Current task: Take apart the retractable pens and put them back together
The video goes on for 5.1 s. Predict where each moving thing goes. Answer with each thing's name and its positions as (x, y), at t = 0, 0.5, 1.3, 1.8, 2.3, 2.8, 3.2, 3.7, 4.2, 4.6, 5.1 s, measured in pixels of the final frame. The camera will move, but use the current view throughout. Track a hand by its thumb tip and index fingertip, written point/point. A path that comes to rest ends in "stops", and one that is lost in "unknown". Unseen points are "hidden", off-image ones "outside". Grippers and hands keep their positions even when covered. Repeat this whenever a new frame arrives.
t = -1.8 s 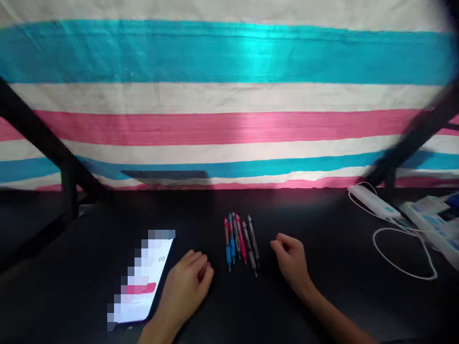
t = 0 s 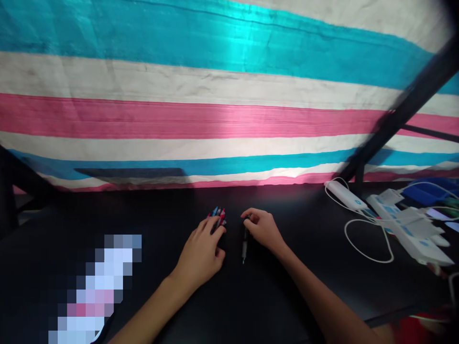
gray retractable pen: (245, 241) (234, 229) (228, 239) (226, 239) (226, 235) (226, 236) (226, 235) (226, 235) (228, 230) (229, 227) (232, 223)
pink retractable pen: (222, 216) (211, 211) (210, 216) stops
gray retractable pen: (222, 225) (215, 222) (203, 217) stops
blue pen with red top: (209, 216) (203, 215) (188, 214) stops
blue retractable pen: (215, 211) (204, 203) (199, 210) stops
dark gray retractable pen: (219, 212) (207, 208) (201, 210) stops
left hand: (214, 247)/(227, 231) (197, 231)/(207, 224) (215, 241)/(220, 234) (211, 241)/(216, 240) (205, 237)/(210, 239) (208, 238)/(212, 238) (207, 239)/(211, 238) (208, 238)/(212, 238) (204, 236)/(209, 236) (202, 233)/(207, 231) (199, 231)/(204, 228)
right hand: (248, 221)/(242, 217) (247, 214)/(249, 207) (238, 231)/(237, 251) (237, 235)/(236, 248) (235, 238)/(236, 229) (237, 229)/(233, 236) (234, 234)/(236, 231) (235, 231)/(232, 231) (240, 233)/(241, 229) (242, 228)/(242, 224) (249, 224)/(249, 218)

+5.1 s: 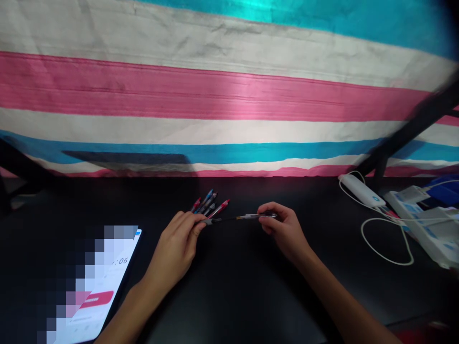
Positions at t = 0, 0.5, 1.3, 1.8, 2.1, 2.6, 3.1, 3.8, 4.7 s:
gray retractable pen: (240, 218) (240, 217) (239, 218) (237, 223) (234, 228) (234, 232) (232, 235) stops
left hand: (205, 225)/(209, 222) (204, 224)/(208, 221) (205, 226)/(209, 223) (209, 228)/(213, 225) (216, 234)/(221, 229) (218, 236)/(221, 233) (219, 240)/(224, 236) (221, 240)/(226, 237) (217, 235)/(220, 244)
right hand: (259, 219)/(260, 213) (261, 217)/(262, 213) (259, 218)/(260, 213) (255, 223)/(256, 217) (244, 231)/(245, 228) (240, 244)/(244, 232) (239, 239)/(240, 241) (238, 241)/(239, 243) (244, 241)/(236, 232)

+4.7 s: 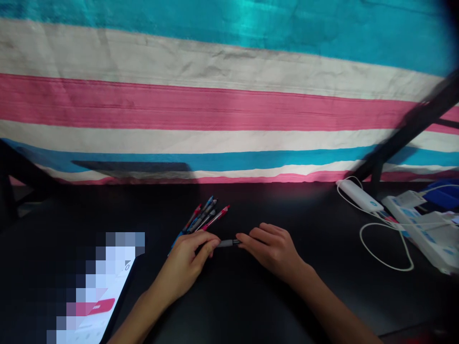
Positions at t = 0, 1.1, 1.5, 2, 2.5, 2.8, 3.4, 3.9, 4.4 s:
gray retractable pen: (232, 243) (249, 240) (262, 239) (271, 241) (271, 243) (270, 243) (259, 233) (256, 217) (258, 211)
left hand: (217, 241)/(220, 250) (234, 256)/(233, 256) (235, 253)/(235, 264) (229, 249)/(230, 257) (229, 248)/(231, 256) (228, 250)/(229, 258) (228, 250)/(229, 258) (219, 243)/(222, 234) (207, 230)/(206, 225)
right hand: (244, 247)/(237, 238) (253, 234)/(252, 219) (270, 205)/(269, 227) (281, 205)/(285, 228) (277, 205)/(283, 229) (277, 204)/(282, 228) (263, 211)/(254, 210) (254, 217)/(252, 203) (252, 226)/(247, 225)

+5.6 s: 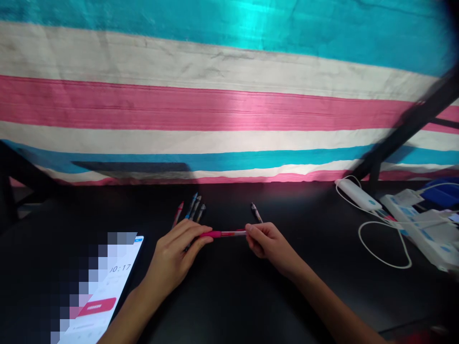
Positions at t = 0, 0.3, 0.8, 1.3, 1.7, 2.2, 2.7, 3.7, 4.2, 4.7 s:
left hand: (208, 239)/(212, 232) (206, 240)/(213, 234) (211, 238)/(214, 247) (211, 242)/(217, 232) (216, 248)/(222, 239) (214, 246)/(222, 231) (211, 244)/(218, 238) stops
right hand: (246, 225)/(253, 248) (244, 230)/(253, 250) (244, 236)/(253, 250) (250, 225)/(255, 244) (248, 227)/(255, 247) (248, 226)/(256, 247) (247, 233)/(250, 248) (246, 231)/(239, 235) (242, 240)/(239, 229) (241, 238)/(236, 235)

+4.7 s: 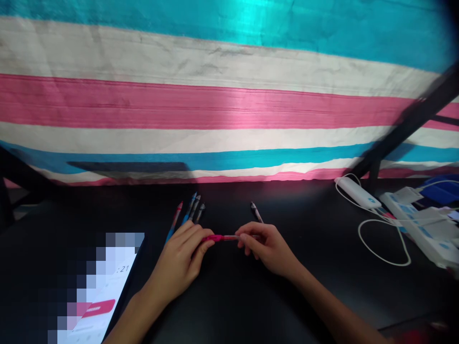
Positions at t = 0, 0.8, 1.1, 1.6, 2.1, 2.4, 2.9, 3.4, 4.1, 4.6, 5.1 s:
pink retractable pen: (229, 237) (230, 230) (230, 227) (230, 225) (230, 227) (231, 238) (231, 244) (233, 247) (232, 251) (229, 242) (241, 237)
left hand: (210, 241)/(217, 238) (204, 235)/(209, 232) (201, 233)/(206, 229) (199, 231)/(204, 227) (200, 232)/(205, 228) (213, 243)/(220, 237) (220, 249)/(226, 242) (220, 250)/(228, 244) (222, 254)/(231, 248) (216, 238)/(214, 252) (217, 239)/(218, 242)
right hand: (241, 238)/(236, 235) (253, 231)/(252, 228) (254, 230)/(254, 227) (255, 228)/(255, 222) (254, 229)/(255, 220) (244, 241)/(245, 234) (240, 246)/(244, 251) (237, 256)/(238, 248) (238, 249)/(240, 264) (239, 248)/(234, 244) (248, 244)/(244, 224)

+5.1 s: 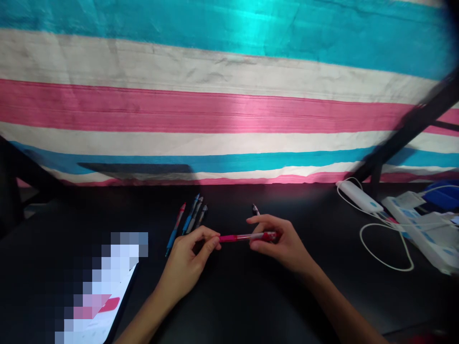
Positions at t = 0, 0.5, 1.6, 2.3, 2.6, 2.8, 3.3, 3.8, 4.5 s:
pink retractable pen: (244, 237) (274, 235) (261, 230) (258, 234) (263, 228) (258, 214) stops
gray retractable pen: (202, 217) (202, 217) (202, 217) (199, 217) (209, 225) (211, 224) (230, 234) (232, 231) (232, 238)
dark gray retractable pen: (195, 216) (195, 216) (195, 216) (195, 216) (199, 211) (205, 211) stops
left hand: (219, 239)/(220, 243) (232, 253)/(231, 262) (231, 256)/(230, 266) (200, 234)/(197, 225) (201, 234)/(203, 230) (204, 234)/(208, 229) (214, 244)/(220, 233) (210, 241)/(214, 233) (205, 240)/(208, 247)
right hand: (249, 245)/(246, 225) (286, 200)/(287, 222) (259, 212)/(254, 203) (253, 216)/(254, 206) (259, 218)/(260, 203) (259, 216)/(260, 204) (242, 231)/(242, 245) (253, 222)/(258, 245) (251, 226)/(259, 253)

